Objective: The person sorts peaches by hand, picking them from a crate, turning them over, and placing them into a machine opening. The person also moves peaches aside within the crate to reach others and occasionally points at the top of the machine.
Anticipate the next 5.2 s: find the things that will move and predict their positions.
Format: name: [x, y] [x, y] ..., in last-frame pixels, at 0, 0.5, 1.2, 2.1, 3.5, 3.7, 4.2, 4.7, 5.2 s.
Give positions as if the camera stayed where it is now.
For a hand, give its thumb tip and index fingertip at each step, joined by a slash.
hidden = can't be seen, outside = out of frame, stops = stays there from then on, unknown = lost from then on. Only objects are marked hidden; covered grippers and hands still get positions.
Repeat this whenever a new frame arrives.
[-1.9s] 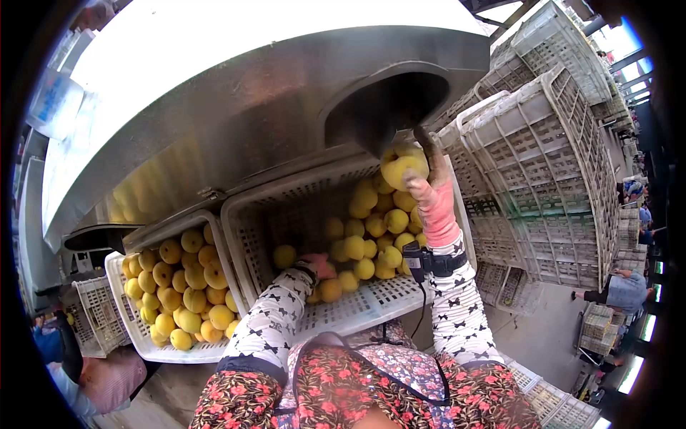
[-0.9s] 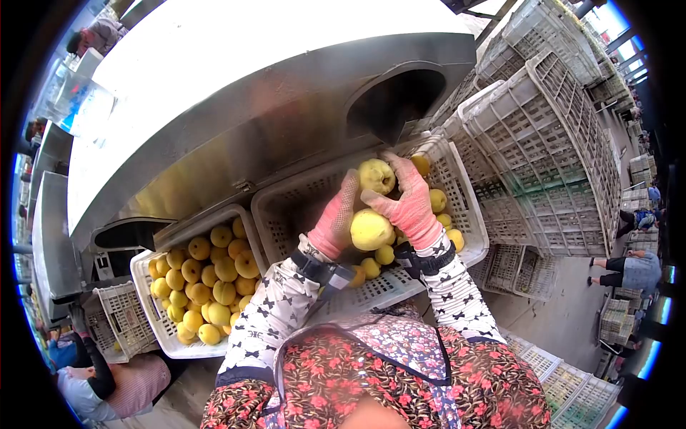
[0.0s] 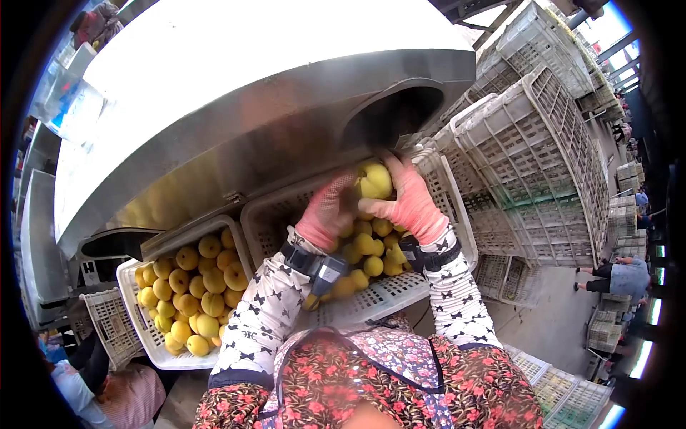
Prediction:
yellow peach: [374, 180] [377, 101] hidden hidden hidden hidden hidden hidden hidden
yellow peach: hidden hidden [342, 229] [340, 205] hidden hidden hidden hidden hidden
yellow peach: hidden hidden hidden [340, 244] [373, 194] [366, 198] hidden hidden hidden
yellow peach: hidden hidden hidden hidden hidden hidden hidden [334, 254] [371, 251]
left hand: [344, 170]/[364, 166] [326, 223]/[313, 219] [346, 240]/[339, 218] [325, 207]/[345, 204] [341, 186]/[361, 176] [340, 193]/[354, 185] [331, 236]/[329, 225] [344, 257]/[336, 248] [371, 228]/[386, 228]
right hand: [363, 206]/[382, 154] [374, 114]/[397, 91] [368, 242]/[359, 217] [382, 148]/[404, 100] [361, 222]/[392, 160] [354, 228]/[381, 165] [348, 124]/[384, 103] [396, 234]/[391, 213] [387, 246]/[397, 197]

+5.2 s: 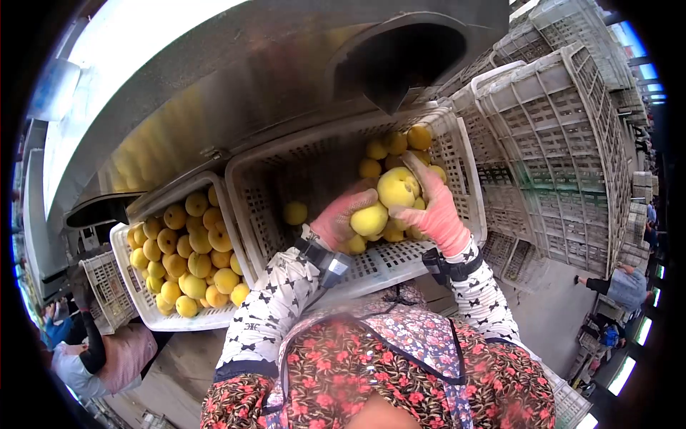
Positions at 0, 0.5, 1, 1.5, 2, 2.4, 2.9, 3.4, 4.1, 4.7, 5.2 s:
yellow peach: [369, 218] [350, 157] [397, 130] hidden hidden hidden hidden hidden hidden hidden hidden
yellow peach: hidden hidden hidden hidden [272, 202] [266, 215] [269, 216] [272, 216] [266, 214] [267, 221] [309, 238]
left hand: [371, 191]/[389, 192] [356, 157]/[356, 142] [346, 127]/[364, 119] [312, 211]/[297, 203] [290, 217]/[266, 184] [282, 237]/[267, 204] [283, 237]/[267, 205] [283, 235]/[269, 201] [283, 231]/[265, 203] [280, 238]/[265, 206] [302, 217]/[315, 215]
right hand: [388, 216]/[405, 158] [363, 60]/[401, 39] [375, 149]/[417, 105] [406, 144]/[431, 110] outside outside outside outside outside [477, 72]/[440, 17] [436, 204]/[437, 183]

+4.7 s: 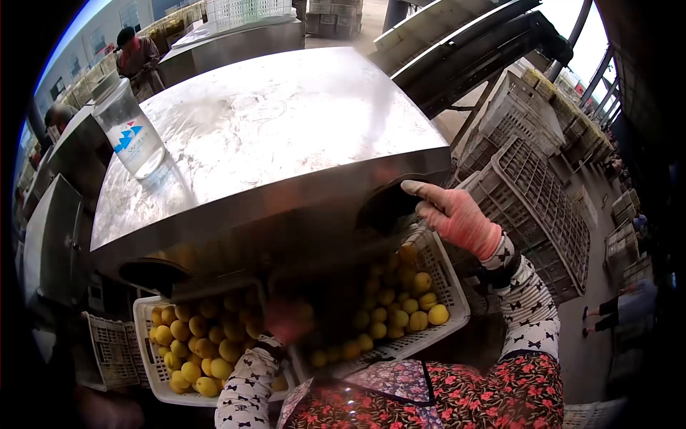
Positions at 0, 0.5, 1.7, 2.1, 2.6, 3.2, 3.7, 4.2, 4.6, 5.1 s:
yellow peach: [303, 312] [335, 325] [360, 282] [371, 262] hidden hidden hidden hidden hidden hidden
orange-yellow peach: hidden [353, 345] [353, 345] [353, 345] [353, 345] [362, 315] [372, 278] [365, 259] [393, 243] hidden
left hand: [314, 324]/[302, 302] [331, 309]/[339, 310] [339, 271]/[355, 267] [354, 258]/[365, 250] [353, 297]/[346, 296] [361, 353]/[349, 343] [352, 268]/[371, 265] [350, 262]/[358, 249] [364, 256]/[372, 244] [371, 318]/[358, 311]
right hand: [424, 208]/[408, 187] [425, 295]/[424, 282] [373, 215]/[388, 198] [371, 285]/[390, 239] [369, 209]/[382, 194] [397, 329]/[393, 317] [393, 277]/[408, 247] [372, 264]/[388, 234] [382, 257]/[407, 228] [388, 271]/[387, 252]

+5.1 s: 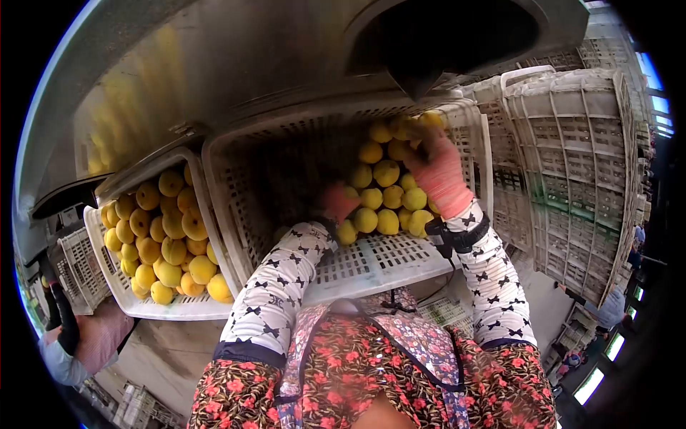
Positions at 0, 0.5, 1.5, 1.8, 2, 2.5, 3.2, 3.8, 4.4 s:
yellow peach: [348, 196] [333, 208] [394, 146] [418, 151] [459, 101] hidden hidden hidden hidden
yellow peach: hidden hidden hidden hidden hidden hidden [375, 185] [439, 96] hidden
left hand: [361, 199]/[346, 185] [332, 195]/[340, 196] [369, 134]/[389, 120] [403, 184]/[407, 162] [356, 131]/[359, 119] [348, 181]/[341, 168] [387, 172]/[396, 158] [368, 124]/[387, 128] [361, 242]/[355, 218]
right hand: [405, 152]/[411, 122] [378, 191]/[376, 166] [378, 191]/[419, 114] [395, 183]/[444, 122] [431, 118]/[479, 83] [372, 166]/[372, 150] [438, 163]/[486, 116] [410, 110]/[459, 75] [389, 198]/[387, 187]

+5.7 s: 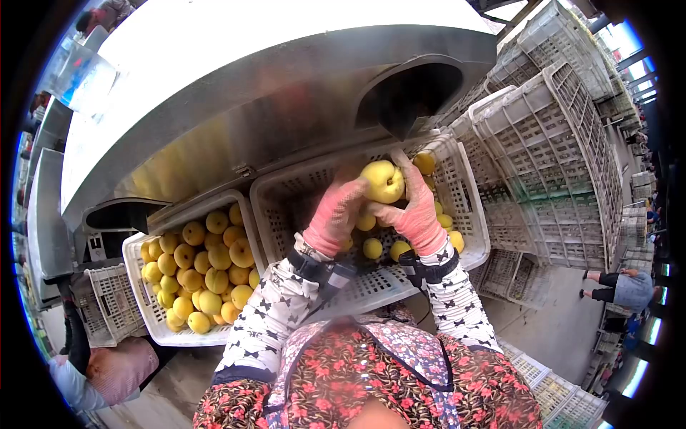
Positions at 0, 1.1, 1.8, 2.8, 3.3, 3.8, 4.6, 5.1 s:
yellow peach: hidden [371, 221] [404, 192] hidden hidden hidden hidden hidden
yellow peach: hidden [346, 217] [369, 211] hidden hidden hidden hidden hidden
yellow peach: hidden hidden hidden [345, 241] [327, 222] [364, 194] [388, 153] hidden
left hand: [361, 183]/[368, 166] [353, 211]/[352, 210] [362, 191]/[377, 189] [354, 245]/[344, 231] [330, 217]/[330, 216] [340, 183]/[365, 175] [361, 165]/[366, 155] [343, 282]/[339, 274]
right hand: [368, 210]/[392, 156] [366, 232]/[372, 224] [391, 210]/[413, 170] [393, 115]/[414, 93] [360, 262]/[363, 247] [386, 222]/[411, 171] [374, 166]/[407, 131] [379, 213]/[386, 198]

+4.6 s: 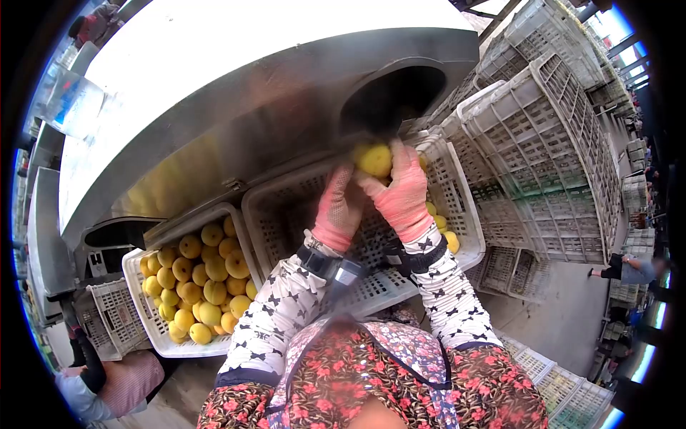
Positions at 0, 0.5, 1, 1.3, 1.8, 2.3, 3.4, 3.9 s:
yellow peach: hidden [386, 250] [369, 207] [396, 131] hidden hidden hidden hidden
yellow peach: hidden hidden [345, 229] [350, 193] [356, 185] [371, 90] hidden hidden
orange-yellow peach: hidden hidden hidden hidden hidden hidden [379, 203] [396, 180]
yellow peach: hidden hidden hidden hidden hidden hidden [354, 241] [373, 218]
left hand: [347, 173]/[353, 162] [340, 288]/[336, 280] [345, 228]/[354, 219] [353, 195]/[357, 178] [343, 184]/[339, 164] [337, 280]/[328, 271] [354, 214]/[366, 222] [393, 207]/[382, 165]
right hand: [359, 174]/[391, 136] [371, 219]/[377, 203] [367, 230]/[373, 188] [375, 145]/[406, 110] [345, 207]/[365, 157] [375, 108]/[397, 90] [376, 218]/[384, 182] [393, 206]/[410, 159]

